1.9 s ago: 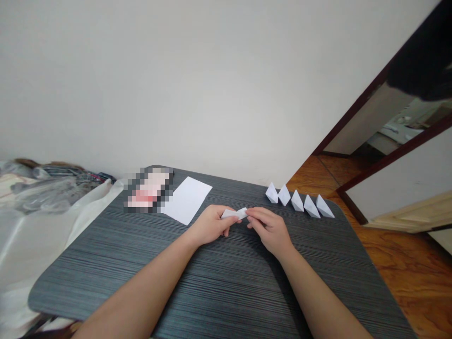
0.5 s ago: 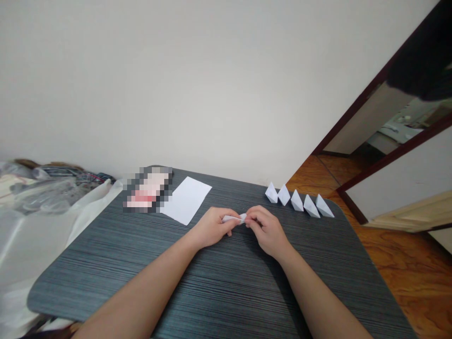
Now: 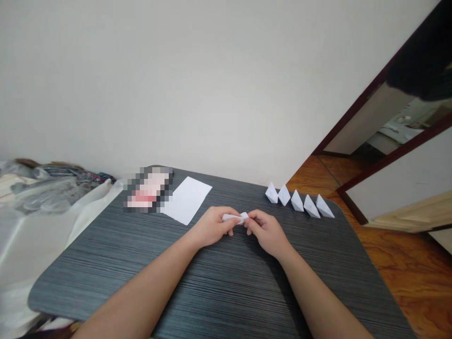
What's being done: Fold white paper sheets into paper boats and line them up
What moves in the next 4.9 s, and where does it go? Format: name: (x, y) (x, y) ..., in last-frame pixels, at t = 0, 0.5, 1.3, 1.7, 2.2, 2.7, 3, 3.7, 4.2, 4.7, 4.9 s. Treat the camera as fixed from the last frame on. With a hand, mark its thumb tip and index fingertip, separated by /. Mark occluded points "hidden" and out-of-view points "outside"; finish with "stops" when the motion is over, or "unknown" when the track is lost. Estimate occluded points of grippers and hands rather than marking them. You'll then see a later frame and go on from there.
partly folded white paper: (237, 218) (236, 217) (231, 224) (230, 229) (232, 228) (232, 227) (232, 226) (243, 210) (243, 210) (243, 213) (241, 214)
left hand: (240, 219)/(241, 223) (239, 219)/(239, 211) (240, 219)/(241, 223) (242, 220)/(242, 226) (240, 223)/(241, 228) (239, 215)/(242, 222) (235, 212)/(240, 209) (232, 213)/(236, 218) (233, 214)/(239, 217) (233, 216)/(239, 214) (237, 220)/(241, 218)
right hand: (247, 220)/(246, 224) (248, 218)/(248, 224) (250, 222)/(243, 224) (251, 225)/(242, 230) (246, 225)/(245, 233) (247, 224)/(245, 231) (248, 220)/(248, 227) (266, 207)/(262, 206) (261, 210)/(261, 205) (258, 211)/(256, 210) (255, 213)/(255, 216)

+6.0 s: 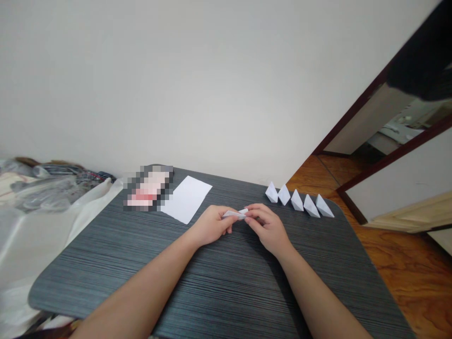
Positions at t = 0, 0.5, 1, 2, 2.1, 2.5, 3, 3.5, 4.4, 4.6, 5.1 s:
partly folded white paper: (237, 215) (237, 215) (236, 216) (237, 218) (237, 218) (235, 222) (232, 225) (233, 225) (234, 224) (230, 230) (234, 226)
right hand: (249, 219)/(244, 218) (251, 217)/(248, 221) (252, 214)/(247, 211) (245, 221)/(242, 221) (246, 221)/(242, 221) (247, 220)/(242, 219) (252, 222)/(241, 225) (246, 221)/(242, 226) (249, 221)/(249, 229) (247, 224)/(247, 231) (250, 219)/(251, 228)

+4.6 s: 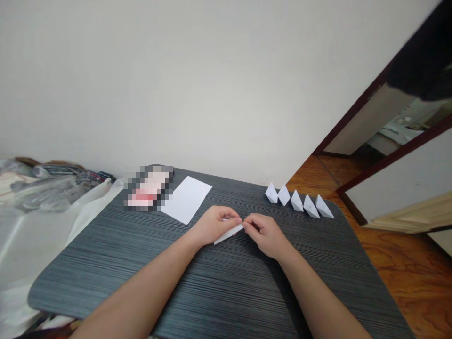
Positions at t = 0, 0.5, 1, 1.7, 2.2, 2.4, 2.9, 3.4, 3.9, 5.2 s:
partly folded white paper: (230, 231) (234, 226) (240, 224) (243, 217) (241, 216) (241, 216) (241, 213) (240, 216) (240, 218) (242, 224)
left hand: (240, 220)/(242, 225) (239, 215)/(241, 217) (242, 216)/(244, 215) (242, 221)/(245, 209) (245, 230)/(248, 209) (243, 224)/(247, 208) (238, 213)/(241, 203) (241, 216)/(244, 209) (240, 218)/(245, 210) (244, 231)/(243, 233)
right hand: (247, 225)/(247, 232) (250, 219)/(251, 228) (244, 221)/(245, 219) (249, 217)/(246, 214) (243, 223)/(240, 214) (245, 221)/(241, 214) (254, 218)/(243, 212) (252, 219)/(243, 207) (255, 213)/(247, 216) (249, 217)/(245, 221)

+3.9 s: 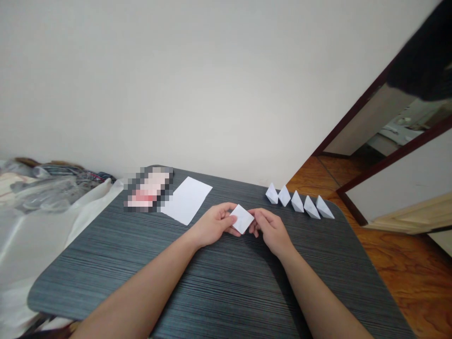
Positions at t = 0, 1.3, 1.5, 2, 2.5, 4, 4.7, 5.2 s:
left hand: (241, 218)/(245, 210) (245, 231)/(244, 233) (246, 232)/(245, 234) (245, 224)/(244, 225) (240, 214)/(241, 226) (239, 214)/(240, 225) stops
right hand: (255, 214)/(247, 216) (249, 217)/(246, 221) (249, 217)/(246, 222) (252, 215)/(247, 217) (249, 219)/(249, 227) (249, 220)/(251, 229) (247, 227)/(242, 217) (247, 227)/(242, 222)

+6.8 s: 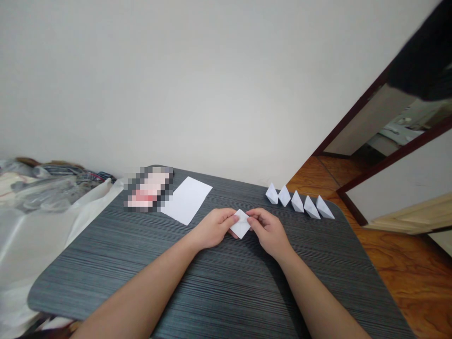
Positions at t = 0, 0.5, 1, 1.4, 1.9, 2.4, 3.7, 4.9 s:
partly folded white paper: (240, 223) (240, 225) (240, 228) (242, 224) (241, 223) (240, 223) (241, 232) (236, 223)
right hand: (250, 220)/(247, 218) (248, 221)/(249, 228) (246, 224)/(250, 233) (250, 220)/(253, 231) (249, 220)/(252, 230) (249, 219)/(252, 233) (247, 222)/(243, 214) (246, 230)/(240, 225)

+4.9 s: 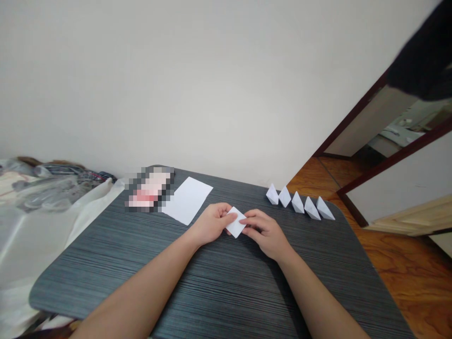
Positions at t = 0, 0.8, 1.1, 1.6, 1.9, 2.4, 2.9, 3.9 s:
left hand: (239, 215)/(238, 220) (243, 223)/(245, 225) (241, 223)/(243, 228) (241, 220)/(241, 226) (241, 219)/(241, 227) (241, 219)/(241, 228) (243, 225)/(242, 230) (235, 213)/(239, 216)
right hand: (245, 230)/(239, 224) (248, 221)/(247, 223) (247, 222)/(246, 224) (247, 222)/(245, 230) (247, 222)/(247, 234) (245, 223)/(246, 232) (244, 224)/(248, 235) (249, 221)/(249, 230)

